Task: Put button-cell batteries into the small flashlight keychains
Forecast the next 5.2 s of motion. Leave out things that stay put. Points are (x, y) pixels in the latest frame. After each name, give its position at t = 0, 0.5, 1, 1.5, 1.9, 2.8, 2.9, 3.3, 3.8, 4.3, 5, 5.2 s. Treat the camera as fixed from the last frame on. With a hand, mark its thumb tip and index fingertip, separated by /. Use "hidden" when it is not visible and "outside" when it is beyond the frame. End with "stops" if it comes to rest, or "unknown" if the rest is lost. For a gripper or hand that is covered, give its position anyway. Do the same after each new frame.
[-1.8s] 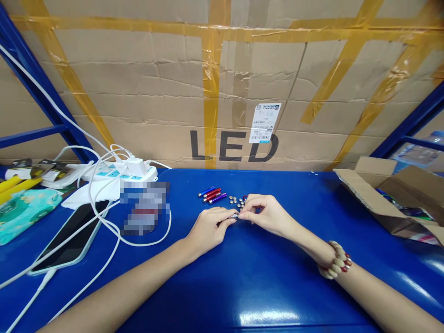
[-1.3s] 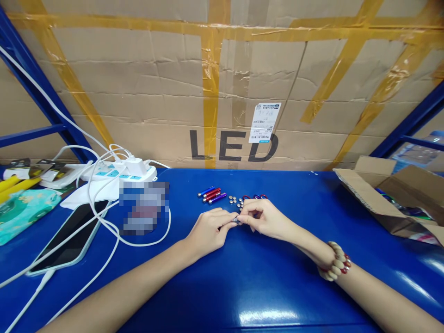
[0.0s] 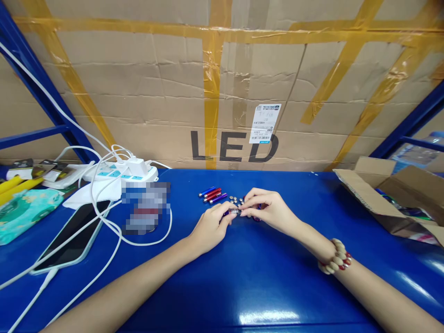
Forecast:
purple mini flashlight: (231, 213) (231, 217) (233, 220) (230, 217) (229, 213) (231, 219) (231, 219) (227, 216) (227, 217) (229, 212) (223, 207) (224, 207)
left hand: (234, 213)/(239, 214) (237, 218)/(240, 220) (236, 221)/(238, 224) (235, 218)/(236, 222) (237, 214)/(240, 209) (236, 219)/(236, 225) (236, 219)/(237, 224) (235, 216)/(237, 217) (238, 217)/(236, 219) (238, 213)/(241, 214) (232, 204)/(229, 213) (233, 204)/(228, 215)
right hand: (241, 213)/(239, 210) (241, 214)/(243, 216) (239, 219)/(243, 220) (237, 214)/(245, 222) (238, 212)/(244, 216) (235, 219)/(245, 223) (235, 219)/(246, 223) (234, 212)/(246, 217) (236, 213)/(248, 217) (239, 203)/(238, 203) (259, 199)/(260, 195) (260, 202)/(257, 199)

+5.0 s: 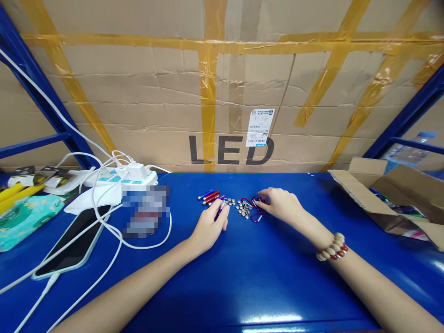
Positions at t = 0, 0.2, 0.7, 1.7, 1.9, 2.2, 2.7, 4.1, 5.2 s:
purple mini flashlight: (221, 209) (222, 209) (222, 209) (219, 209) (219, 209) (213, 206) (207, 203) (212, 206) (219, 209)
left hand: (230, 206)/(227, 215) (231, 206)/(227, 217) (230, 206)/(226, 215) (231, 205)/(227, 212) (233, 209)/(227, 212) (225, 205)/(220, 207) (217, 198)/(212, 202) (223, 203)/(220, 205) (228, 208)/(225, 208)
right hand: (257, 201)/(258, 197) (258, 204)/(255, 201) (250, 211)/(251, 207) (239, 212)/(236, 212) (235, 220)/(236, 225) (246, 243)/(238, 217) (244, 242)/(238, 226) (240, 204)/(233, 193) (232, 221)/(231, 221)

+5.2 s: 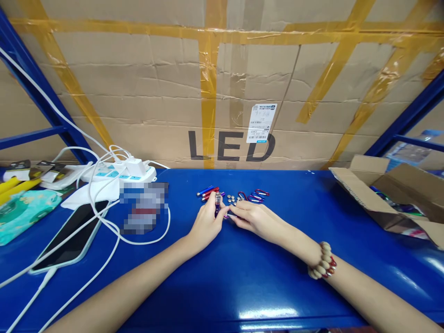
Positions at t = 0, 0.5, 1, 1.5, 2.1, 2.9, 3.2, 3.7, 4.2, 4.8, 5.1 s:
purple mini flashlight: (219, 205) (224, 204) (225, 208) (222, 206) (248, 183) (280, 184) stops
purple mini flashlight: hidden hidden (217, 198) (218, 198) (220, 198) (218, 199) (220, 198) (217, 197) (223, 207) (224, 216) (223, 221)
flashlight end cap with purple carabiner: hidden (238, 195) (234, 201) (232, 200) (264, 194) (294, 188) stops
left hand: (228, 205)/(224, 205) (227, 201)/(229, 213) (232, 208)/(232, 211) (230, 206)/(230, 204) (224, 201)/(217, 196) (216, 199)/(221, 194) (214, 200)/(218, 195) (214, 199)/(217, 195) (226, 208)/(227, 201) (222, 218)/(225, 220) (224, 222)/(227, 226)
right hand: (231, 218)/(231, 218) (241, 200)/(235, 196) (237, 205)/(229, 199) (236, 205)/(228, 187) (260, 177)/(253, 178) (287, 183)/(287, 182) (245, 197)/(242, 195) (233, 217)/(224, 211) (232, 220)/(231, 221) (237, 216)/(232, 212) (236, 221)/(229, 221)

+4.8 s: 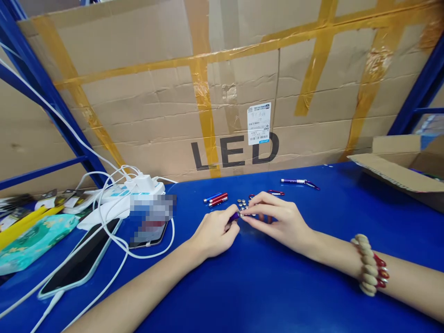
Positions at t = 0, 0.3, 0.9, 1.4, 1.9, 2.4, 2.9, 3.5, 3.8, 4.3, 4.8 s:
purple mini flashlight: (234, 217) (234, 223) (236, 221) (238, 217) (222, 206) (220, 206) (218, 209) (226, 214) (230, 217) (225, 214) (233, 219)
silver button-cell battery: hidden hidden hidden hidden hidden hidden hidden hidden (233, 225) (238, 228) (242, 207)
left hand: (233, 223)/(237, 225) (236, 227)/(241, 232) (242, 221)/(247, 226) (243, 219)/(248, 222) (231, 200)/(232, 210) (226, 205)/(236, 207) (223, 213)/(225, 219) (223, 218)/(242, 211) (221, 214)/(236, 199) (234, 207)/(234, 213) (242, 216)/(240, 224)
right hand: (249, 217)/(242, 214) (247, 221)/(240, 223) (246, 221)/(241, 215) (246, 220)/(241, 216) (247, 219)/(242, 208) (255, 210)/(256, 204) (256, 211)/(260, 210) (257, 212)/(255, 212) (252, 212)/(246, 209) (242, 232)/(238, 228) (248, 210)/(245, 210)

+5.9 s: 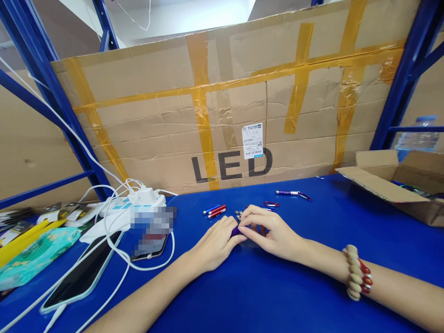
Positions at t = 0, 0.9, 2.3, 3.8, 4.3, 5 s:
left hand: (245, 232)/(243, 236) (238, 226)/(239, 229) (239, 226)/(237, 231) (235, 222)/(234, 229) (240, 227)/(238, 233) (239, 226)/(238, 233)
right hand: (242, 229)/(241, 235) (254, 222)/(248, 221) (244, 222)/(238, 221) (255, 221)/(260, 224) (256, 222)/(260, 226) (246, 228)/(246, 230)

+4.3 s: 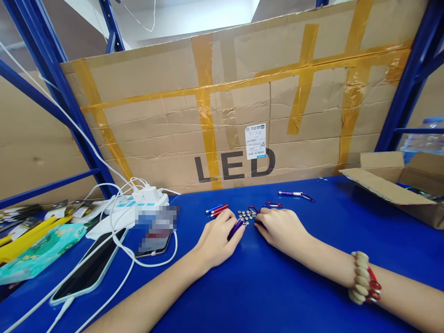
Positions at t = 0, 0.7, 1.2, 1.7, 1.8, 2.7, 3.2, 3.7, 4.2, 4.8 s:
purple mini flashlight: (234, 228) (235, 228) (235, 227) (237, 226) (237, 225) (229, 222) stops
left hand: (243, 226)/(241, 232) (242, 225)/(240, 232) (242, 226)/(242, 229) (243, 225)/(244, 228) (243, 225)/(243, 228) (235, 218)/(233, 225) (236, 218)/(233, 226) (235, 217)/(236, 224) (238, 219)/(238, 225) (238, 220)/(238, 226)
right hand: (259, 222)/(263, 226) (249, 228)/(248, 229) (246, 227)/(245, 223) (248, 222)/(246, 220) (248, 222)/(246, 221) (246, 229)/(237, 221) (246, 231)/(240, 226) (245, 232)/(242, 230) stops

